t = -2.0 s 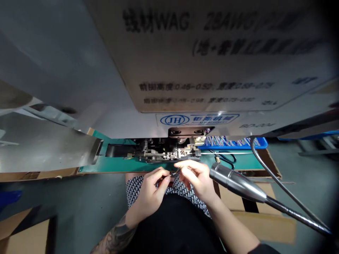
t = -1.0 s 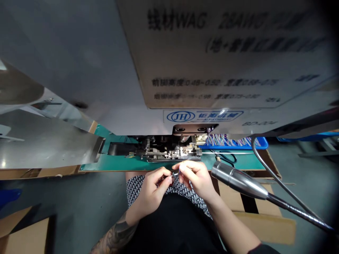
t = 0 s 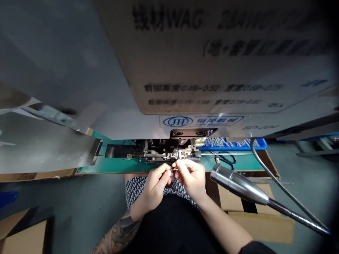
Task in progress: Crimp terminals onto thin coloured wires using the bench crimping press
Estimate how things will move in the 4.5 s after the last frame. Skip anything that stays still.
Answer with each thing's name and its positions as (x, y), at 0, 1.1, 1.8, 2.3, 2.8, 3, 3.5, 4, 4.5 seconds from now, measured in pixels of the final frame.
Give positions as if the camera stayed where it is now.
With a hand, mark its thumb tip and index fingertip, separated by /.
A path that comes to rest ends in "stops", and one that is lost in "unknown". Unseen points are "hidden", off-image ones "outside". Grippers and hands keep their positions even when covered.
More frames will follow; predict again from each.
left hand: (171, 169)/(169, 182) (170, 169)/(170, 178) (169, 167)/(170, 177) (170, 171)/(167, 180) (171, 168)/(174, 174) (170, 167)/(172, 176) stops
right hand: (176, 158)/(172, 167) (171, 161)/(171, 173) (178, 157)/(173, 164) (175, 163)/(172, 166) (176, 158)/(175, 168) (175, 156)/(175, 168) (173, 157)/(174, 173) stops

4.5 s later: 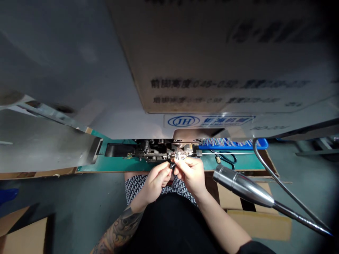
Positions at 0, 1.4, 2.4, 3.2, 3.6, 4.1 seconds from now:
short black cable with coloured wires: (173, 166) (174, 181) (176, 176) stops
left hand: (174, 167)/(172, 175) (175, 179)/(177, 185) (172, 178)/(174, 183) stops
right hand: (174, 156)/(175, 171) (173, 174)/(172, 168) (178, 174)/(179, 172) (180, 176)/(182, 183) (180, 174)/(180, 183) (180, 172)/(179, 185)

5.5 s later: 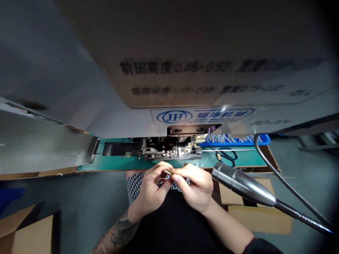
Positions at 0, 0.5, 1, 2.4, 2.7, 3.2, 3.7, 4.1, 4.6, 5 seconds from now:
short black cable with coloured wires: (169, 176) (172, 178) (173, 178) (172, 181) (174, 179) (175, 182) (174, 182) (166, 182) (164, 185) (159, 184)
dark-handled scissors: (225, 156) (225, 156) (225, 156) (225, 156) (225, 156) (225, 156) (225, 156) (224, 156) (210, 171) (188, 195)
left hand: (173, 176)/(174, 178) (171, 181)/(171, 181) (172, 181)/(173, 182) (170, 179)/(175, 178) (172, 180)/(173, 182) (172, 183)/(173, 184) (173, 185)/(176, 177) (170, 181)/(175, 177) (166, 175)/(170, 187) (166, 180)/(168, 190)
right hand: (175, 174)/(170, 177) (174, 176)/(174, 179) (176, 174)/(176, 180) (177, 181)/(176, 184) (175, 176)/(176, 175) (178, 181)/(179, 185) (177, 182)/(178, 186) (227, 158)/(225, 156) unknown

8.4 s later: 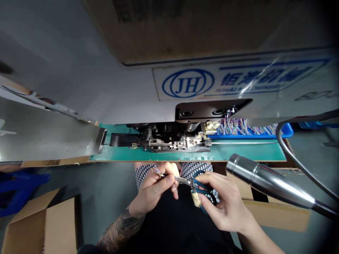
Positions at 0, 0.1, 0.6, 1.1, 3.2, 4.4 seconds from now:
short black cable with coloured wires: (165, 176) (165, 176) (164, 176) (165, 176) (182, 168) (181, 170)
dark-handled scissors: (197, 186) (197, 186) (197, 186) (197, 185) (237, 148) (237, 148)
left hand: (173, 175)/(175, 186) (173, 175)/(174, 186) (172, 175)/(174, 186) (173, 175)/(174, 186) (181, 171)/(186, 178) (179, 173)/(179, 186)

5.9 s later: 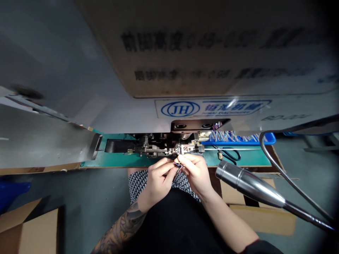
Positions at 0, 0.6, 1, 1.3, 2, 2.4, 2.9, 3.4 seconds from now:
short black cable with coloured wires: (178, 165) (178, 162) (178, 162) (173, 163) (175, 177) (178, 181) stops
left hand: (176, 166)/(181, 171) (176, 164)/(178, 166) (175, 164)/(177, 167) (173, 166)/(176, 167) (176, 178)/(179, 182) (176, 180)/(179, 185) (176, 182)/(180, 190) (176, 187)/(178, 196)
right hand: (178, 155)/(175, 165) (176, 151)/(180, 165) (176, 152)/(179, 165) (175, 158)/(174, 164) (175, 172)/(177, 180) (176, 175)/(178, 181) stops

